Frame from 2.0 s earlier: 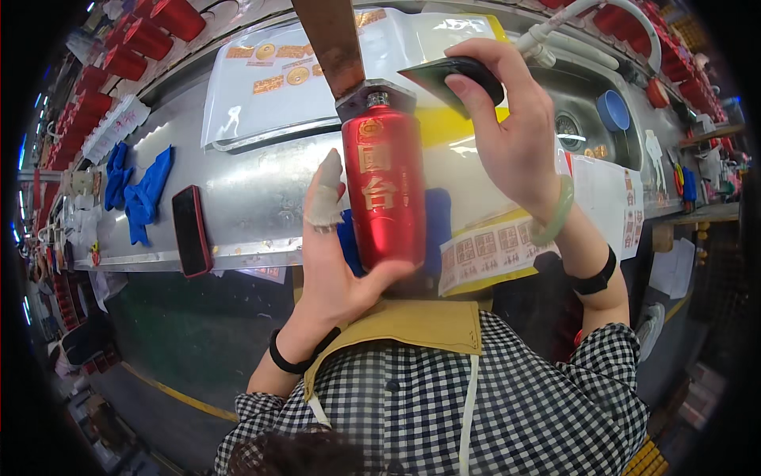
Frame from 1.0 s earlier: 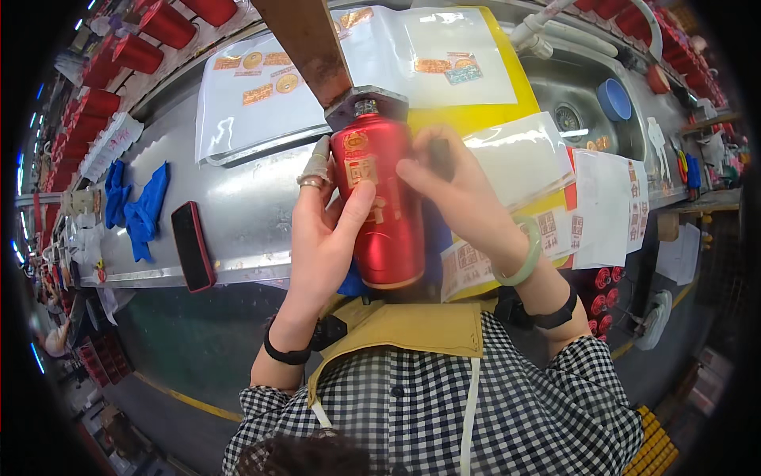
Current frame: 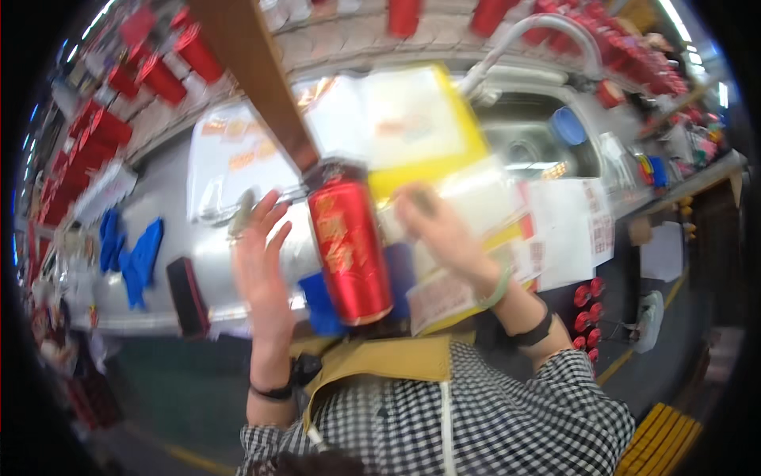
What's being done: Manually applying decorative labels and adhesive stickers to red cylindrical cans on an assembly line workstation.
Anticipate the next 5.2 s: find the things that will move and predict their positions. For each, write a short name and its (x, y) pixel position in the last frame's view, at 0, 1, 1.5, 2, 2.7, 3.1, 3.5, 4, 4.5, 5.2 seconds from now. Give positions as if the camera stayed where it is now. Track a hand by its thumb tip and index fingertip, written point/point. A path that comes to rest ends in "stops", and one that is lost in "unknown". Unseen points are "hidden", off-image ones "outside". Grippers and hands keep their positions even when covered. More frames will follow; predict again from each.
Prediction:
black squeegee card: (421, 202) (399, 204) (393, 214) (397, 209) (396, 206) (393, 202) (390, 216) (386, 219) (387, 219) (399, 210)
right hand: (395, 199)/(391, 203) (376, 201)/(369, 202) (368, 218)/(365, 216) (367, 225)/(368, 210) (360, 229)/(368, 212) (367, 211)/(373, 200) (374, 224)/(375, 203) (363, 230)/(376, 202) (363, 230)/(378, 204) (376, 218)/(390, 196)

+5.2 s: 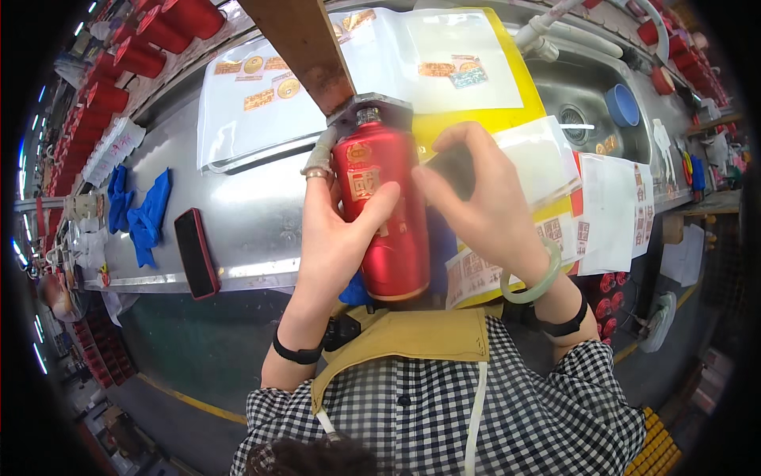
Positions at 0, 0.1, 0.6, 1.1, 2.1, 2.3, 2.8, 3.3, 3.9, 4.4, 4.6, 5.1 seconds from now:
black squeegee card: (452, 169) (458, 165) (437, 151) (454, 151) (369, 219) (383, 168) (390, 111) (521, 155) hidden hidden hidden hidden
gold decal strip with round emblem: (453, 70) (453, 70) (453, 70) (453, 70) (453, 70) (453, 70) (453, 70) (453, 70) (473, 77) (507, 81) (533, 80) (542, 103)
left hand: (391, 186)/(340, 132) (396, 182)/(348, 128) (311, 191)/(318, 142) (419, 323)/(405, 238) (406, 277)/(342, 207) (410, 277)/(347, 204) (379, 314)/(310, 195) (342, 232)/(323, 138) (276, 246)/(287, 152) (257, 237)/(280, 146) (250, 229)/(277, 151) (239, 233)/(263, 147)
right hand: (424, 176)/(441, 150) (437, 168)/(445, 147) (442, 161)/(424, 133) (465, 160)/(452, 137) (413, 228)/(395, 229) (406, 179)/(387, 166) (404, 148)/(393, 132) (498, 150)/(494, 130) (510, 104)/(494, 86) (517, 88)/(531, 93) (539, 83)/(549, 88) (552, 93)/(560, 92)

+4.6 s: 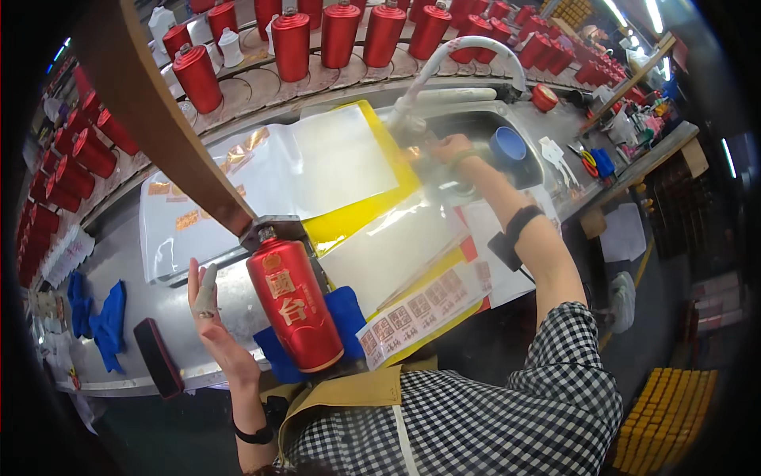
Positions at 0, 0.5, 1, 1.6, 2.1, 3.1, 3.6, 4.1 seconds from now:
black squeegee card: hidden hidden hidden hidden (336, 266) (391, 277) (373, 308) (372, 307)
gold decal strip with round emblem: (417, 151) (431, 169) (389, 162) (302, 263) (284, 259) (306, 292) (318, 328) (318, 326)
left hand: (199, 331)/(208, 268) (192, 334)/(197, 266) (302, 299)/(266, 224) (313, 271)/(298, 212) (267, 266)/(247, 221) (254, 305)/(251, 274) (279, 335)/(269, 305) (280, 335)/(270, 302)
right hand: (422, 152)/(434, 152) (438, 156)/(447, 151) (395, 151)/(402, 155) (301, 238)/(323, 255) (312, 297)/(297, 274) (345, 291)/(341, 289) (342, 323)/(351, 316) (343, 317)/(346, 315)

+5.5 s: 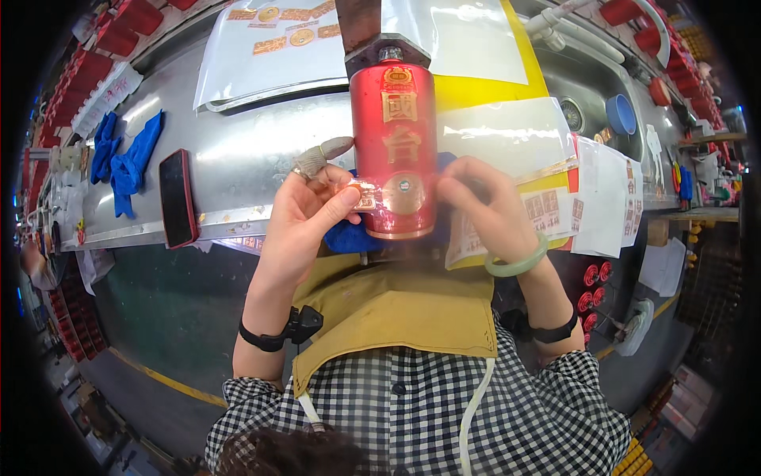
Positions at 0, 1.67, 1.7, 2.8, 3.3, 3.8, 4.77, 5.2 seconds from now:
black squeegee card: (473, 188) (492, 183) (494, 180) hidden hidden (479, 189) (470, 205) (457, 215)
gold decal strip with round emblem: (403, 192) (407, 193) (408, 195) (418, 187) (396, 190) stops
left hand: (353, 190)/(347, 142) (352, 186)/(335, 146) (353, 186)/(336, 147) (365, 240)/(339, 167) (413, 235)/(341, 154) (397, 231)/(344, 150) (392, 230)/(349, 140) (366, 188)/(352, 129)
right hand: (440, 184)/(439, 186) (451, 180)/(470, 165) (445, 190)/(468, 161) (395, 234)/(438, 140) (397, 236)/(441, 131) (439, 180)/(441, 147) (460, 189)/(466, 156) (455, 208)/(449, 193)

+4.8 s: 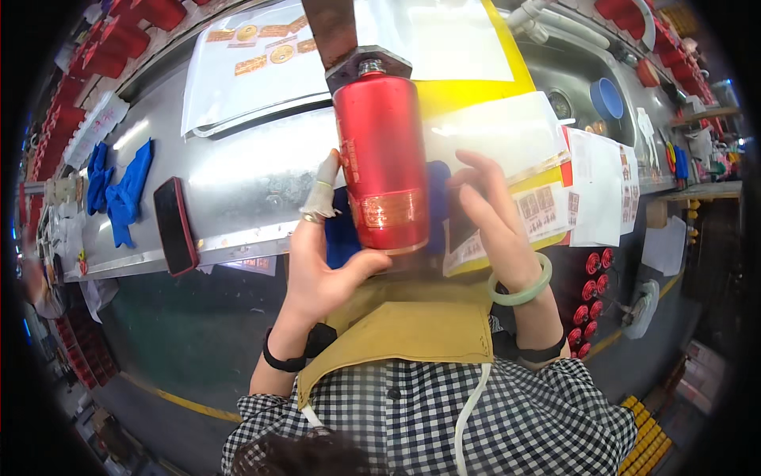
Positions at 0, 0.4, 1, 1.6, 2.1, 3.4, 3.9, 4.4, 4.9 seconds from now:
black squeegee card: (464, 212) (452, 223) (460, 207) (462, 207) (462, 208) (440, 211) (465, 196) (463, 185) (451, 156)
left hand: (388, 244)/(337, 157) (359, 205)/(340, 146) (369, 212)/(350, 146) (370, 210)/(350, 149) unknown
right hand: (453, 197)/(457, 162) (449, 217)/(442, 202) (427, 201)/(443, 190) (428, 201)/(445, 190) (427, 201)/(445, 190) (440, 201)/(443, 185) (460, 190)/(463, 173) (466, 180)/(461, 164) (456, 166)/(436, 148)

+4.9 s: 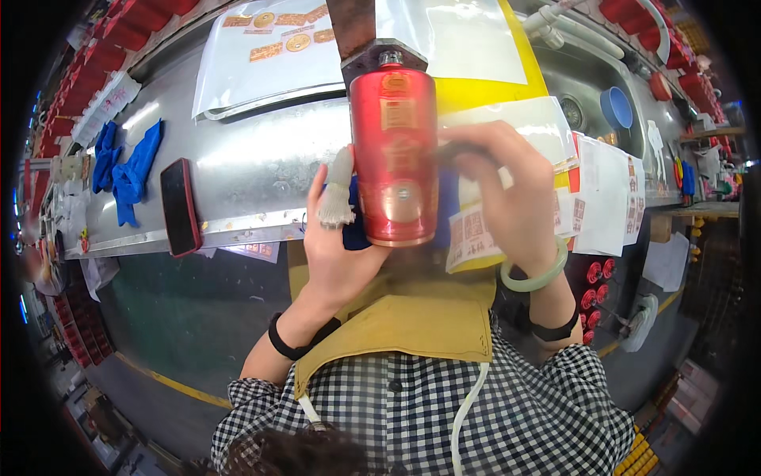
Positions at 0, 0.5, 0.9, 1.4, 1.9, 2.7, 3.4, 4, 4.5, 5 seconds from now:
black squeegee card: (461, 152) (467, 189) (467, 188) (469, 188) (470, 194) (471, 192) (467, 188) (458, 189) (457, 178) (481, 155)
left hand: (404, 224)/(350, 151) (366, 206)/(341, 143) (371, 201)/(357, 135) (382, 212)/(362, 154) (363, 199)/(348, 150) (370, 200)/(342, 147) (371, 200)/(342, 149) (372, 198)/(341, 147) (370, 216)/(341, 163) (393, 215)/(351, 151)
right hand: (466, 163)/(447, 144) (423, 200)/(435, 150) (418, 201)/(433, 148) (436, 185)/(433, 149) (429, 201)/(431, 154) (428, 203)/(429, 155) (417, 201)/(428, 156) (410, 194)/(428, 155) (442, 176)/(448, 143) (486, 161)/(494, 123)

